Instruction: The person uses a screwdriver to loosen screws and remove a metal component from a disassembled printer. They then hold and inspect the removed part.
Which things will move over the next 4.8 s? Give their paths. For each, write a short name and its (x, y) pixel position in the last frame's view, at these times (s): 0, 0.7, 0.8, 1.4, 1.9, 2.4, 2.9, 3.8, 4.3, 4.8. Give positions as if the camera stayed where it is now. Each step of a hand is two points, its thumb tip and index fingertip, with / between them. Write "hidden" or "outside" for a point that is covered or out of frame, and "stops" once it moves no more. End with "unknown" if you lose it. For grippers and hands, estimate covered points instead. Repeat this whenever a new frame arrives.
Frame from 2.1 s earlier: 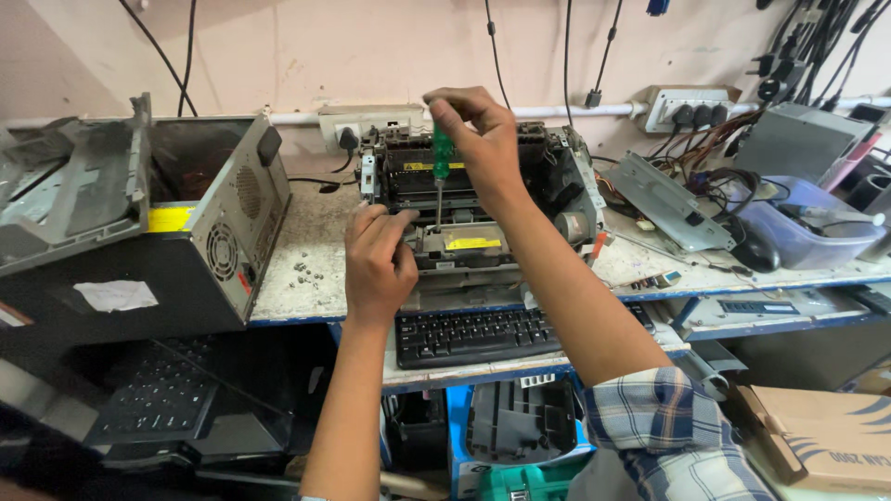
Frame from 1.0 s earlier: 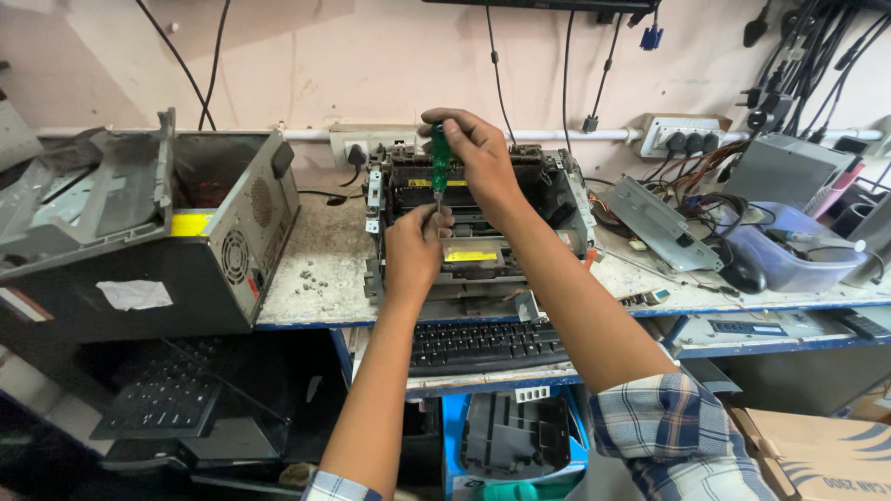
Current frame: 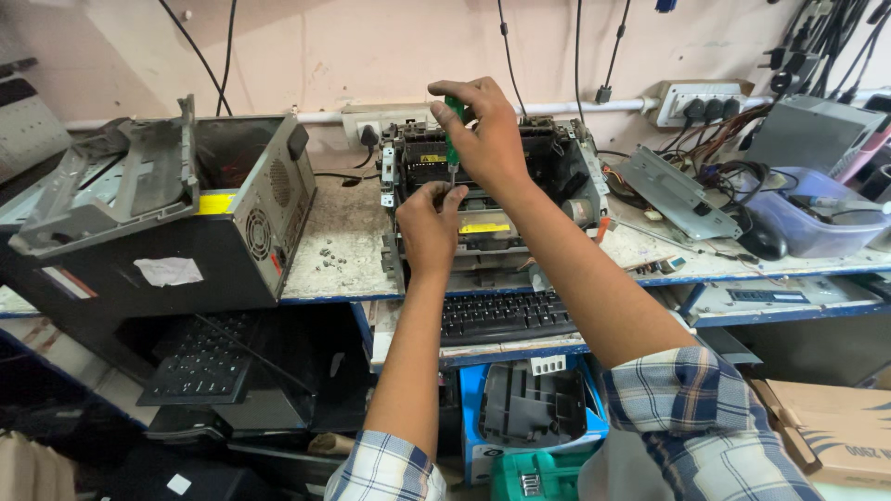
green-handled screwdriver: (454, 153) (456, 150) (458, 149) (471, 134) (482, 118) (591, 159) (639, 150) (639, 179) (671, 189) (687, 189)
metal printer module with yellow label: (482, 231) (482, 231) (482, 231) (482, 231) (482, 231) (482, 231) (482, 231) (482, 231) (490, 227) (497, 185)
left hand: (460, 188)/(450, 192) (431, 172)/(438, 178) (422, 173)/(435, 177) (431, 185)/(443, 180) (456, 203)/(456, 192) (464, 199)/(461, 188) (359, 255)/(355, 248) (482, 246)/(457, 211) (496, 259)/(486, 207) (507, 222)/(486, 181)
right hand: (435, 109)/(432, 88) (436, 138)/(442, 72) (437, 134)/(444, 69) (456, 107)/(468, 43) (471, 90)/(486, 34) (593, 126)/(630, 98) (648, 125)/(691, 105) (660, 153)/(693, 149) (703, 163)/(733, 161) (731, 163)/(751, 162)

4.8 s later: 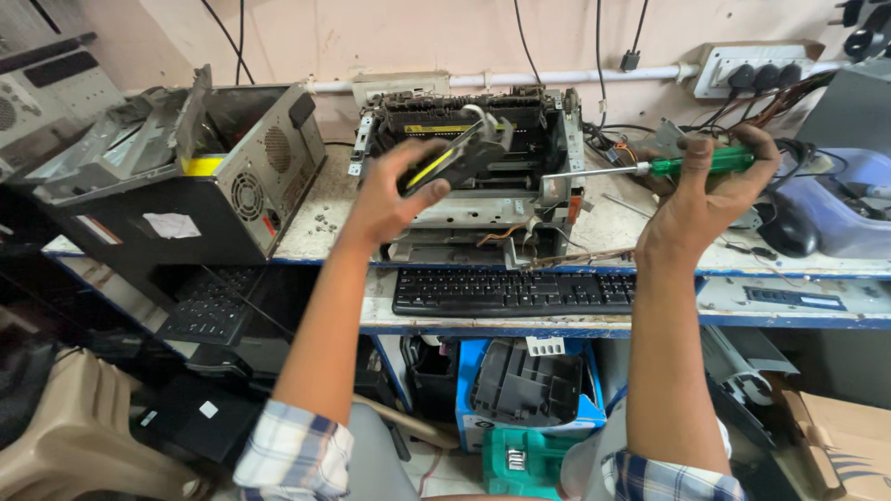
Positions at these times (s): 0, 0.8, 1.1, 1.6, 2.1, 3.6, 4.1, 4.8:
green-handled screwdriver: (659, 167) (588, 217) (579, 211) (573, 209) (565, 216) (589, 227) stops
metal printer module with yellow label: (454, 157) (438, 228) (478, 160) (489, 174) (489, 177) (508, 163) stops
left hand: (449, 194)/(445, 152) (411, 239)/(425, 213) (484, 202)/(456, 134) (492, 207)/(477, 146) (498, 212)/(462, 127) (461, 169)/(459, 147) stops
right hand: (703, 137)/(736, 137) (573, 179)/(603, 144) (556, 191)/(569, 162) (530, 200)/(553, 168) (523, 199)/(549, 172) (570, 181)/(569, 170) (577, 183)/(573, 172) (570, 192)/(572, 178)

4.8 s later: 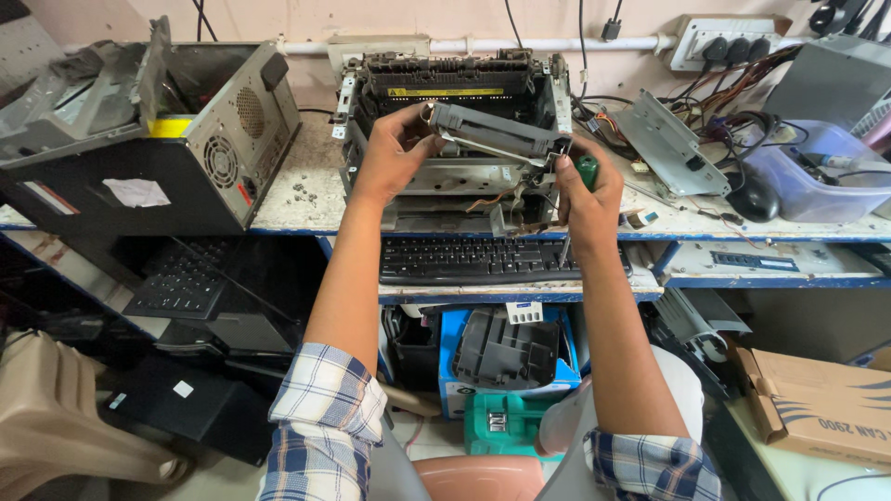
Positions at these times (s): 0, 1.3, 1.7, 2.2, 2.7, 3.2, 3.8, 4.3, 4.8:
green-handled screwdriver: (578, 198) (540, 242) (531, 245) (528, 240) (524, 244) (526, 245) (531, 240) (517, 248) (518, 248)
metal printer module with yellow label: (497, 135) (477, 150) (472, 150) (472, 150) (474, 155) (472, 155) (458, 157) stops
left hand: (446, 139)/(444, 112) (411, 105)/(429, 114) (427, 122)/(420, 145) (429, 122)/(431, 138) (434, 121)/(438, 138) (433, 119)/(439, 134) (425, 115)/(425, 132) (433, 113)/(434, 127) (434, 115)/(431, 131)
right hand: (561, 160)/(561, 146) (509, 208)/(528, 166) (504, 211)/(524, 172) (492, 219)/(520, 171) (483, 227)/(515, 174) (482, 228)/(510, 174) (493, 221)/(501, 196) (486, 226)/(478, 190) (483, 224)/(478, 203)

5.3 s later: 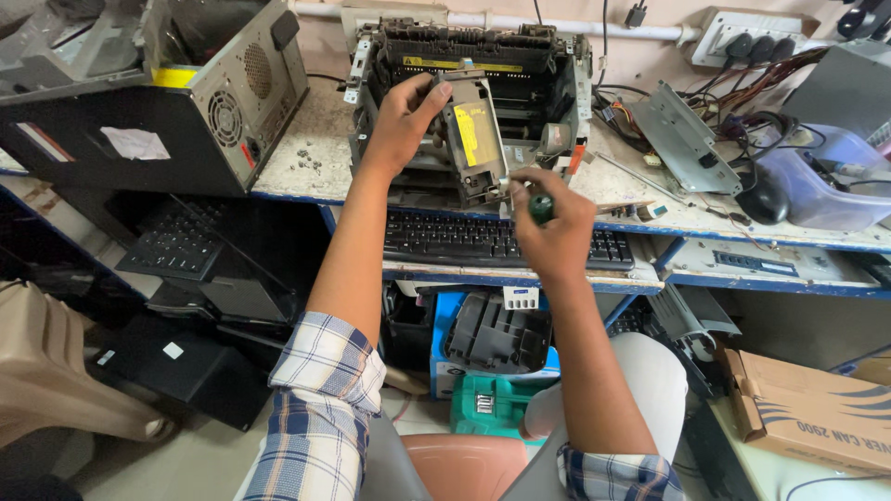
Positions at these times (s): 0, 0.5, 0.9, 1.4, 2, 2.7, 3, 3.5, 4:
green-handled screwdriver: (540, 212) (679, 209) (678, 214) (655, 219) (615, 217) (610, 218) (605, 217) (557, 229) (523, 256)
metal printer module with yellow label: (473, 136) (474, 134) (474, 141) (474, 142) (470, 140) (472, 141) (473, 143) (470, 144) (460, 161)
right hand: (517, 184)/(517, 175) (648, 191)/(653, 183) (654, 208)/(657, 184) (619, 210)/(630, 186) (579, 213)/(587, 190) (576, 209)/(584, 199) (570, 209)/(580, 195) (517, 216)/(521, 194) (488, 219)/(478, 202)

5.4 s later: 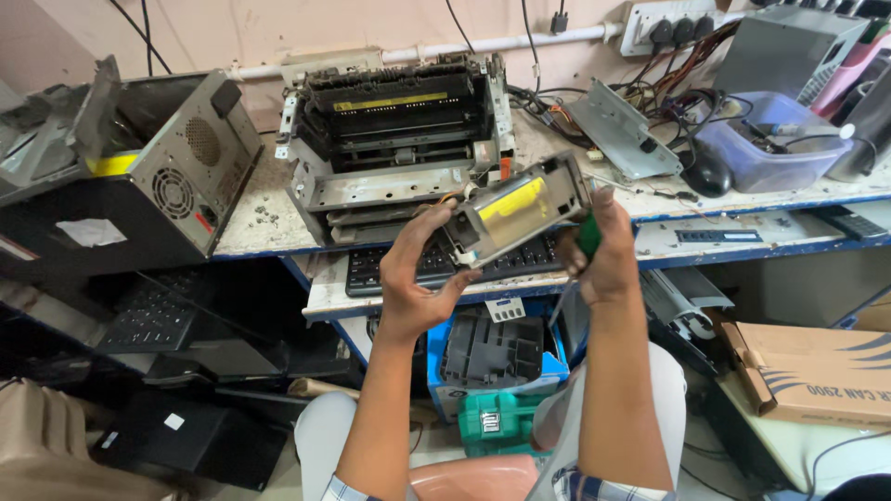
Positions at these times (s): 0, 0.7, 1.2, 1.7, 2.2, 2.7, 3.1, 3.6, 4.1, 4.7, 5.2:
green-handled screwdriver: (579, 260) (559, 257) (564, 267) (565, 270) (558, 279) (553, 286) stops
metal printer module with yellow label: (517, 209) (498, 177) (489, 200) (490, 209) (483, 237) (480, 249) stops
left hand: (483, 271)/(445, 209) (446, 192)/(424, 160) (437, 230)/(424, 201) (438, 246)/(422, 206) (437, 277)/(417, 249) (432, 288)/(418, 271) (431, 292)/(420, 277) (432, 294)/(420, 280) (432, 292)/(416, 277) (430, 297)/(414, 267) (431, 298)/(414, 265)
right hand: (599, 195)/(575, 210) (573, 185)/(571, 159) (568, 213)/(557, 177) (569, 211)/(547, 183) (559, 222)/(531, 203) (550, 222)/(524, 209) (546, 224)/(522, 216) (543, 223)/(518, 216) (542, 225)/(518, 214) (547, 227)/(522, 214) (549, 229)/(522, 214)

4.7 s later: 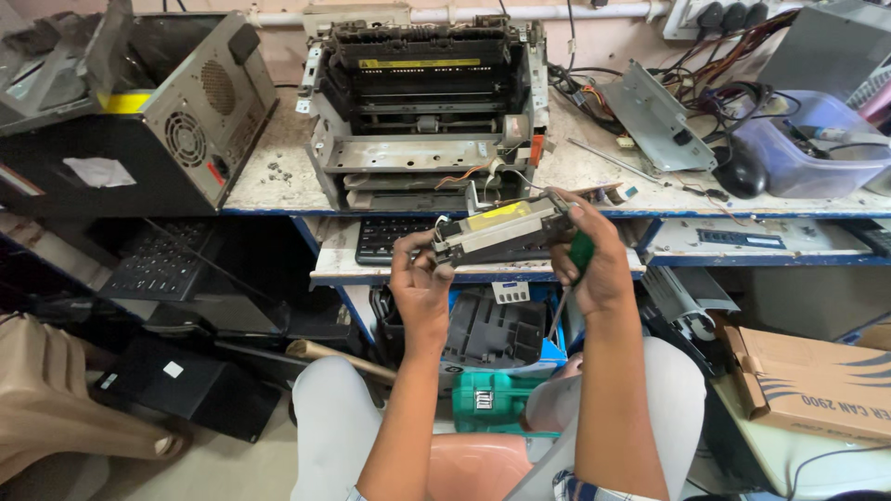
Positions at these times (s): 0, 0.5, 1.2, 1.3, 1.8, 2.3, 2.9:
green-handled screwdriver: (574, 273) (573, 274) (486, 262) (487, 265) (579, 268) (573, 276) (572, 275)
metal printer module with yellow label: (501, 228) (501, 230) (443, 225) (453, 224) (509, 227) (503, 227) (502, 221)
left hand: (449, 271)/(433, 238) (450, 272)/(433, 237) (537, 241)/(536, 207) (502, 238)/(508, 201) (531, 251)/(509, 200) (464, 281)/(418, 236) (469, 274)/(430, 224)
right hand: (578, 209)/(550, 193) (580, 211)/(550, 193) outside outside (630, 255)/(625, 238) (582, 221)/(565, 192) (577, 218)/(563, 209)

